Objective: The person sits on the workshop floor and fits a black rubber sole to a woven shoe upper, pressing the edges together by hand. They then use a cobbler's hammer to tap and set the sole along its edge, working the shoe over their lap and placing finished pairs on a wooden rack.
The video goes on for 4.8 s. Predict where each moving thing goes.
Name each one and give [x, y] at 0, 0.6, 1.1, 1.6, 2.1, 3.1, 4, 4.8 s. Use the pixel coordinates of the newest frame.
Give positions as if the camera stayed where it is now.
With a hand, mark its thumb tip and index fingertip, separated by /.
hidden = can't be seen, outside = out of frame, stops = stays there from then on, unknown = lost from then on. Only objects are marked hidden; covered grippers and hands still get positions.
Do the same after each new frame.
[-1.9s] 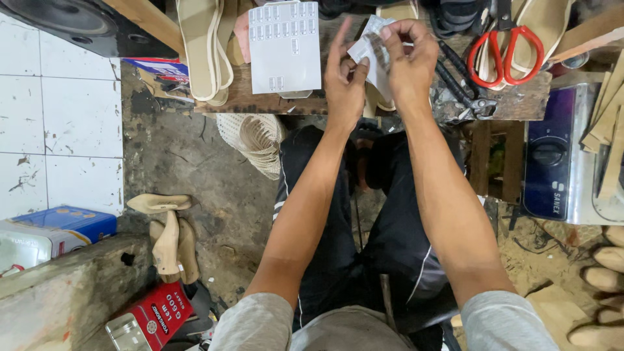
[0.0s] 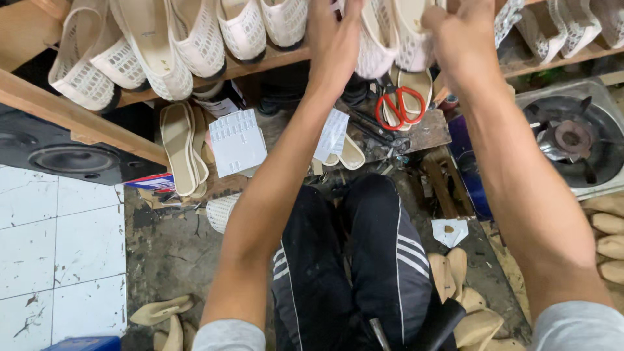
pair of cream woven shoes: [395, 37] [348, 252] [356, 249] stops
left hand: [345, 1]/outside [308, 254]/[334, 240] [309, 254]/[342, 242] [308, 254]/[341, 242] [310, 254]/[342, 240] [313, 255]/[346, 241] stops
right hand: [427, 24]/outside [390, 291]/[434, 251] [392, 256]/[408, 219] [388, 254]/[400, 220] [375, 256]/[379, 229] [359, 253]/[363, 242] [387, 256]/[389, 248] [394, 257]/[395, 251]

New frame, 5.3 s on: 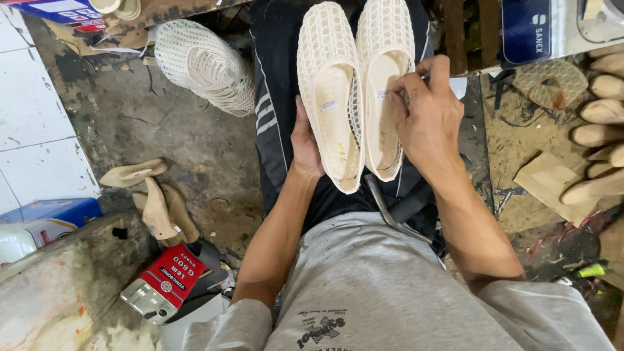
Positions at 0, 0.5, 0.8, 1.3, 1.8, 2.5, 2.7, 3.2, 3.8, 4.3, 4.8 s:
pair of cream woven shoes: [358, 94] [362, 95] [361, 91] [342, 74] outside hidden hidden hidden hidden hidden hidden
left hand: [297, 101]/[337, 85] [300, 100]/[340, 84] [300, 96]/[339, 81] [282, 88]/[326, 59] [311, 87]/[300, 52] [257, 30]/outside outside outside outside outside [336, 96]/[332, 69]
right hand: [393, 96]/[400, 89] [389, 144]/[403, 113] [379, 168]/[382, 157] [345, 174]/[359, 157] [427, 7]/outside unknown

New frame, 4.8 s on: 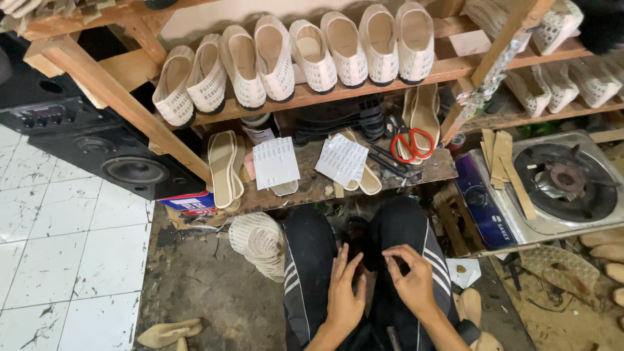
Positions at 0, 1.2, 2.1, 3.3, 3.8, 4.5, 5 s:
long metal hook rod: hidden hidden hidden [386, 229] [472, 265] [589, 314] [532, 287]
left hand: [359, 273]/[356, 253] [380, 281]/[377, 284] [359, 253]/[366, 253] [280, 269]/[273, 253] [293, 270]/[285, 253] [334, 275]/[335, 261] [348, 267]/[350, 254]
right hand: [390, 260]/[388, 254] [389, 256]/[386, 252] [365, 278]/[362, 264] [409, 220]/[405, 223] unknown

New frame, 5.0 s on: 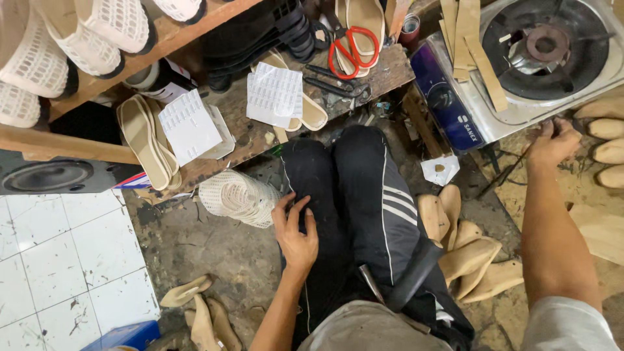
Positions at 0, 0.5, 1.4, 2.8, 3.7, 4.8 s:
cobbler's hammer with black handle: [409, 282] [409, 282] [408, 300] [354, 61] stops
long metal hook rod: [507, 172] [518, 157] stops
left hand: [308, 211]/[306, 198] [311, 207]/[309, 195] [295, 210]/[293, 199] [303, 211]/[285, 189] [24, 108]/outside unknown
right hand: [554, 113]/[565, 95] [488, 174]/[493, 163] [397, 255]/[413, 255] [327, 116]/[328, 96] [328, 131]/[329, 113] [327, 137]/[330, 120]

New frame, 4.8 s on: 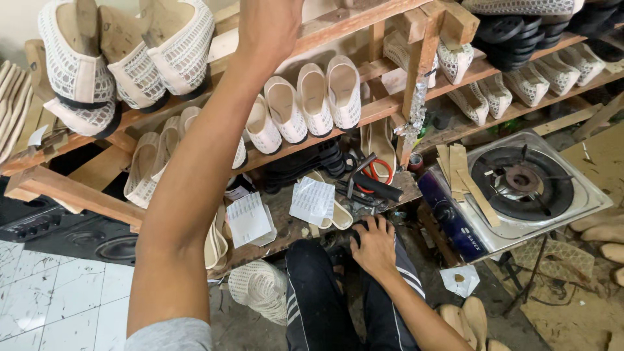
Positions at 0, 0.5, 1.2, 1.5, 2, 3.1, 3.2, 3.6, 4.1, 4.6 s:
cobbler's hammer with black handle: [373, 185] [373, 185] [373, 185] [373, 185] [373, 185] [407, 310] [377, 292] [380, 288] [361, 293] [382, 217]
woven shoe upper on a last: hidden [279, 0] [283, 107] [342, 214] [362, 308] [365, 313] [365, 315] [366, 317] [367, 320] [366, 314]
right hand: [352, 241]/[355, 227] [352, 240]/[355, 229] [360, 226]/[358, 215] [370, 294]/[369, 239] [396, 239]/[394, 229] [385, 319]/[387, 302] [373, 312]/[378, 306] [369, 305]/[371, 293] [368, 314]/[376, 304] [375, 232]/[382, 224]

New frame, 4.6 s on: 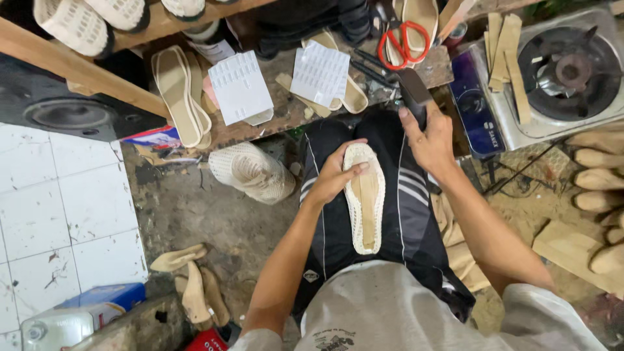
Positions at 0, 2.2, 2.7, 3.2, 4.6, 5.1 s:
cobbler's hammer with black handle: [414, 96] [405, 55] stops
woven shoe upper on a last: [364, 198] [365, 175] [376, 249] stops
stack of black rubber soles: hidden outside outside [337, 164] [302, 137] hidden
black rubber sole: hidden hidden hidden [314, 120] [383, 154] [453, 141]
left hand: [362, 162]/[366, 143] [357, 144]/[354, 125] [473, 147]/[394, 83] [301, 136]/[332, 77] [289, 118]/[303, 107] unknown
right hand: [400, 114]/[408, 105] outside unknown

